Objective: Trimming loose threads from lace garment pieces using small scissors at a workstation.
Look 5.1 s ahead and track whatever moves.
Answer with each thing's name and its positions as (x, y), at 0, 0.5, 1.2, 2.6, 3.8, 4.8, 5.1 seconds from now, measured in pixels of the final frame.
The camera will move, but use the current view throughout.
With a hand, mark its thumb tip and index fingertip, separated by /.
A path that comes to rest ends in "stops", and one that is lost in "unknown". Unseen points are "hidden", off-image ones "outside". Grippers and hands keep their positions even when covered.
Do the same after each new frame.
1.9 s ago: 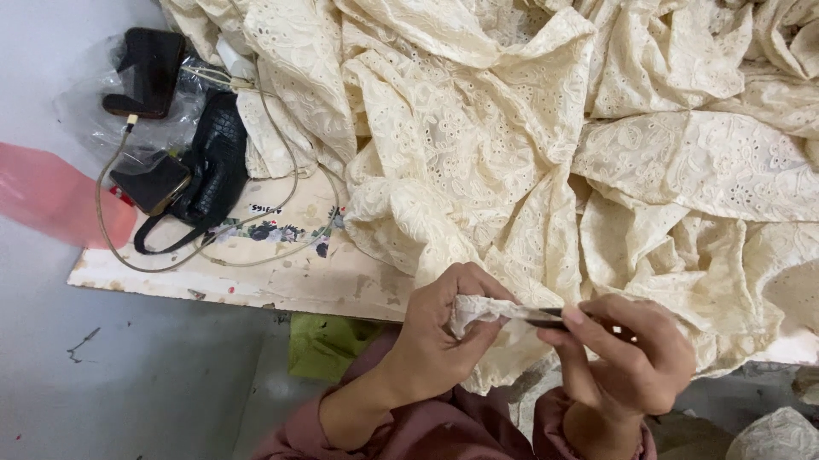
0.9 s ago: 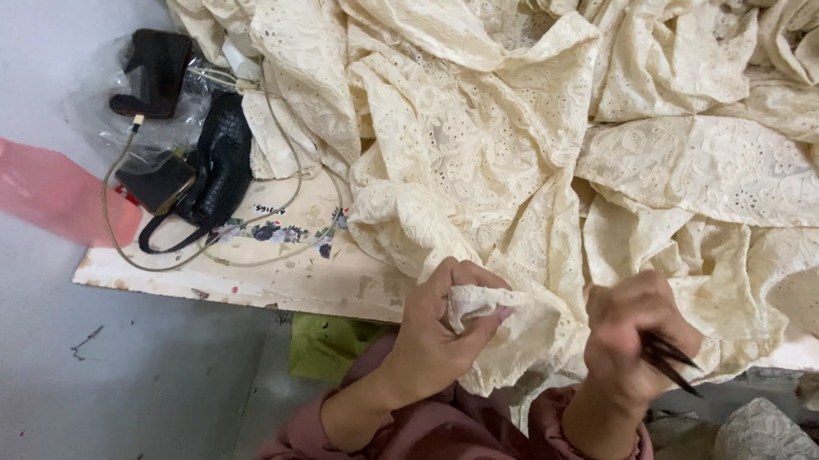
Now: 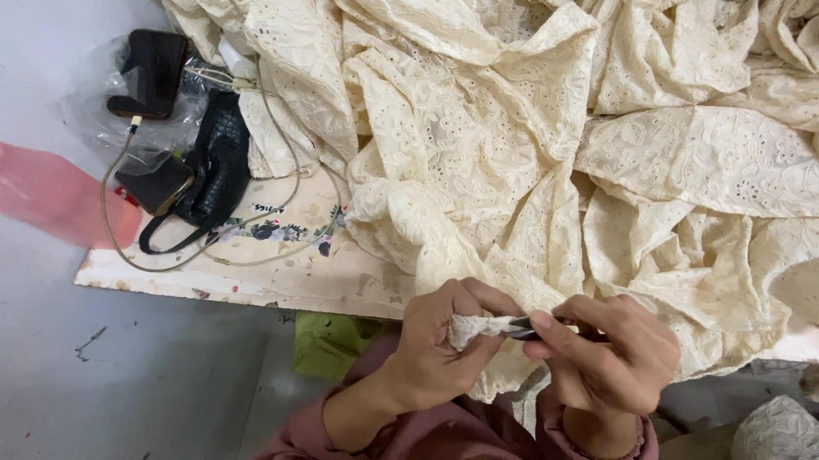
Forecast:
small black thread snips: (535, 328) (537, 325) (599, 346) (636, 261) (580, 310) (675, 303) (612, 302)
left hand: (505, 328)/(478, 333) (504, 329)/(484, 326) (525, 328)/(522, 312) (442, 248)/(454, 247) (466, 266)/(445, 232) (429, 235)/(423, 282) (407, 224)/(385, 205)
right hand: (533, 344)/(546, 322) (525, 334)/(540, 317) (557, 351)/(553, 342) (620, 260)/(612, 247) (522, 282)/(572, 276) (613, 267)/(617, 244) (566, 288)/(571, 282)

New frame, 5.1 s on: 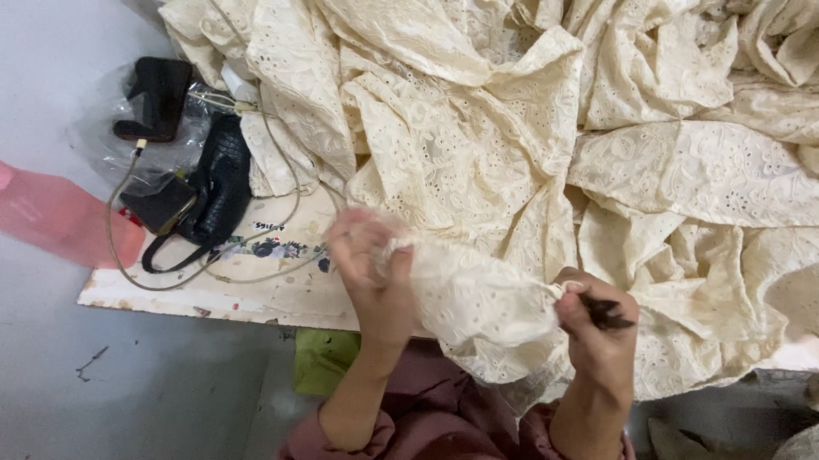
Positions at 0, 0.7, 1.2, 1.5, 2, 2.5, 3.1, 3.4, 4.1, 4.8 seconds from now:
small black thread snips: (604, 313) (600, 326) (549, 315) (533, 310) (551, 326) (514, 278) (579, 285) (511, 262) (695, 171) (651, 150)
cream lace garment: (473, 236) (473, 231) (470, 230) (467, 231) (469, 238) (434, 228) (462, 221) (451, 232) (438, 147) (445, 181)
left hand: (404, 240)/(382, 223) (505, 319)/(501, 298) (488, 309)/(500, 328) (493, 323)/(500, 331) (486, 327)/(483, 331) (269, 275)/(254, 270) (445, 280)/(426, 247) (393, 278)/(395, 285) (274, 150)/(256, 116) (524, 226)/(527, 247)
right hand: (560, 300)/(563, 294) (538, 308)/(547, 297) (533, 322)/(551, 301) (525, 315)/(535, 301) (524, 331)/(537, 286) (482, 279)/(502, 244) (542, 277)/(541, 252) (484, 259)/(488, 232) (627, 164)/(654, 146) (599, 147)/(609, 104)

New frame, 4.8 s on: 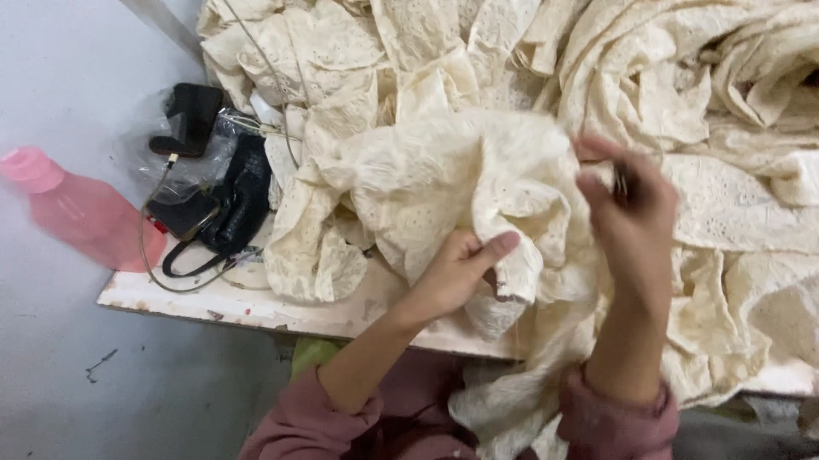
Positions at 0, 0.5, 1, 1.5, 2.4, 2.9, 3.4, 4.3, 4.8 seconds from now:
small black thread snips: (623, 183) (632, 374) (563, 314) (566, 309) (696, 324) (575, 358) (602, 344) (537, 314) (543, 365)
cream lace garment: (448, 204) (463, 221) (464, 222) (465, 223) (449, 236) (443, 246) (443, 260) (445, 251) (442, 259)
left hand: (517, 245)/(520, 266) (510, 273)/(505, 268) (501, 281)/(473, 275) (503, 281)/(478, 223) (423, 279)/(377, 239) (421, 332)/(431, 339) (436, 356)/(449, 347) (445, 336)/(478, 301) (445, 362)/(466, 353)
right hand: (581, 179)/(587, 144) (583, 322)/(572, 337) (553, 317)/(567, 305) (569, 314)/(571, 307) (655, 279)/(663, 276) (531, 307)/(544, 297) (581, 357)/(580, 332) (531, 320)/(554, 302) (506, 332)/(511, 342)

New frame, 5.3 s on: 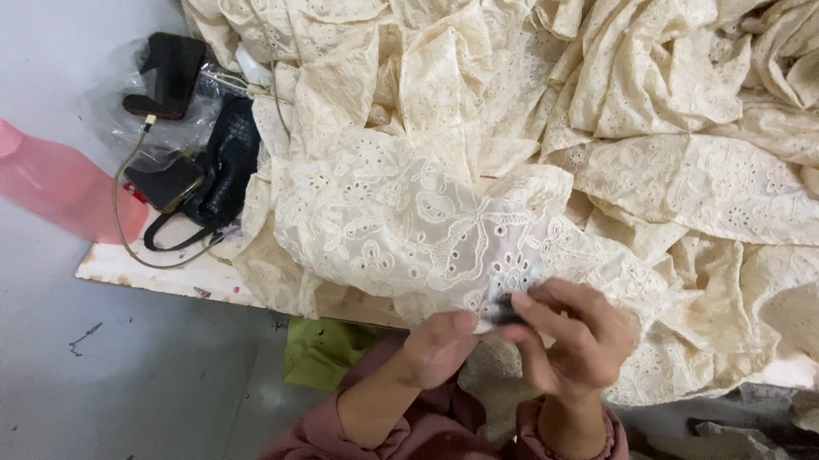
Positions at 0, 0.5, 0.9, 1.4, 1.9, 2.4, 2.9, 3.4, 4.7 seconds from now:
small black thread snips: (514, 310) (527, 333) (558, 394) (591, 340) (602, 414) (527, 296) (548, 397) (551, 342) (643, 230)
cream lace garment: (454, 240) (452, 237) (454, 234) (454, 234) (464, 239) (466, 238) (466, 236) (467, 232) (456, 205)
left hand: (459, 321)/(506, 330) (459, 322)/(498, 304) (433, 260)/(490, 233) (459, 257)/(520, 278) (464, 278)/(478, 272) (474, 331)/(467, 288) (451, 269)/(531, 312) (469, 256)/(508, 241) (428, 244)/(434, 233)
right hand: (508, 321)/(525, 300) (499, 345)/(533, 307) (581, 421)/(569, 422) (542, 310)/(558, 296) (569, 415)/(552, 390) (516, 308)/(541, 291) (534, 409)/(516, 363) (531, 299)/(550, 289) (629, 212)/(638, 195)

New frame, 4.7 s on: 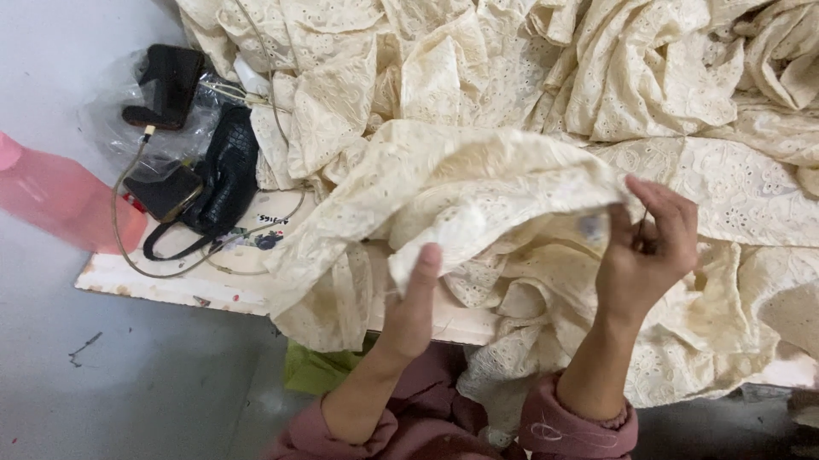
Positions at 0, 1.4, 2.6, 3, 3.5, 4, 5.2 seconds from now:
small black thread snips: (639, 233) (579, 317) (531, 289) (574, 314) (567, 307) (529, 288) (553, 281)
cream lace garment: (454, 211) (465, 227) (465, 226) (463, 226) (460, 229) (460, 231) (459, 239)
left hand: (426, 250)/(432, 238) (522, 281)/(520, 298) (509, 266)/(486, 295) (504, 266)/(468, 313) (516, 283)/(518, 269) (503, 283)/(499, 275) (482, 282)/(475, 245)
right hand: (625, 215)/(633, 198) (544, 290)/(597, 265) (526, 290)/(549, 291) (549, 308)/(568, 298) (525, 292)/(538, 299) (524, 294)/(550, 287) (501, 289)/(506, 265)

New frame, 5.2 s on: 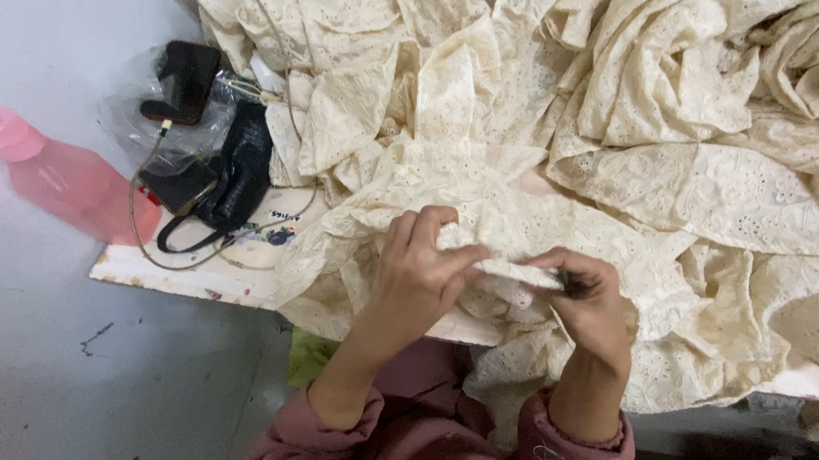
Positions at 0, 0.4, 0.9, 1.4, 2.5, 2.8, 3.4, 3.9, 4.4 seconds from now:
small black thread snips: (566, 282) (605, 289) (592, 274) (620, 298) (608, 288) (590, 294) (561, 295) (575, 324) (608, 324)
cream lace garment: (473, 236) (468, 256) (467, 252) (492, 272) (481, 266) (487, 259) (494, 265) (496, 268) (504, 267)
left hand: (496, 280)/(489, 243) (432, 224)/(410, 258) (447, 235)/(454, 250) (485, 256)/(489, 289) (521, 302)/(477, 306) (515, 293)/(465, 300) (518, 300)/(474, 305) (513, 301)/(498, 302) (518, 291)/(526, 300)
right hand: (513, 289)/(519, 265) (550, 286)/(557, 277) (537, 271)/(540, 263) (569, 281)/(558, 286) (561, 270)/(547, 279) (592, 311)/(588, 273) (563, 302)/(567, 295) (534, 302)/(543, 280) (569, 309)/(556, 303)

